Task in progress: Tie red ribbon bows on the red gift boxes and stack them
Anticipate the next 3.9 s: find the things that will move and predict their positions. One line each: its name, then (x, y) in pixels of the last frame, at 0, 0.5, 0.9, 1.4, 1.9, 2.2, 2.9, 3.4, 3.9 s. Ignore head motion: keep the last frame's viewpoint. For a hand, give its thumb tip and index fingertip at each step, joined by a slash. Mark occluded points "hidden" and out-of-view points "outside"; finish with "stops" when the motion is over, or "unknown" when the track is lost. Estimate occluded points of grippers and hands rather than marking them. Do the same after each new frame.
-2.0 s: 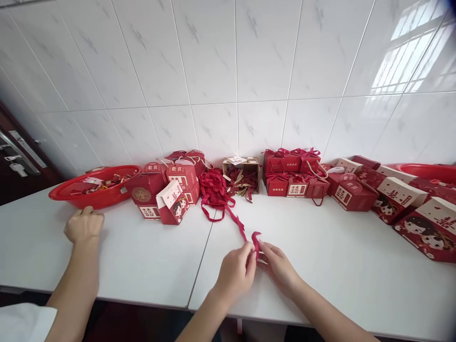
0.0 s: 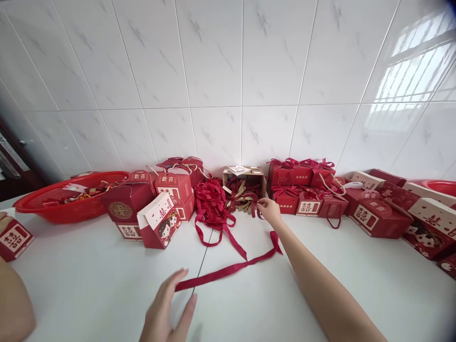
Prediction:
small red and gold twist tie: (259, 204) (269, 205) (258, 199) (265, 201) (272, 218) (273, 218) (275, 212) (263, 215) (271, 228)
left hand: (194, 291)/(191, 270) (247, 216)/(242, 201) (255, 199)/(257, 197) (261, 204)/(264, 200) (271, 213)/(276, 220) (270, 212)/(273, 223) (271, 206)/(273, 218) (245, 195)/(246, 198) (174, 203)/(164, 200)
right hand: (256, 202)/(258, 201) (265, 201)/(264, 191) (261, 204)/(256, 197) (274, 213)/(269, 212) (280, 223)/(276, 230) (279, 223)/(276, 230) (284, 213)/(275, 221) (277, 216)/(264, 221) (287, 232)/(270, 240)

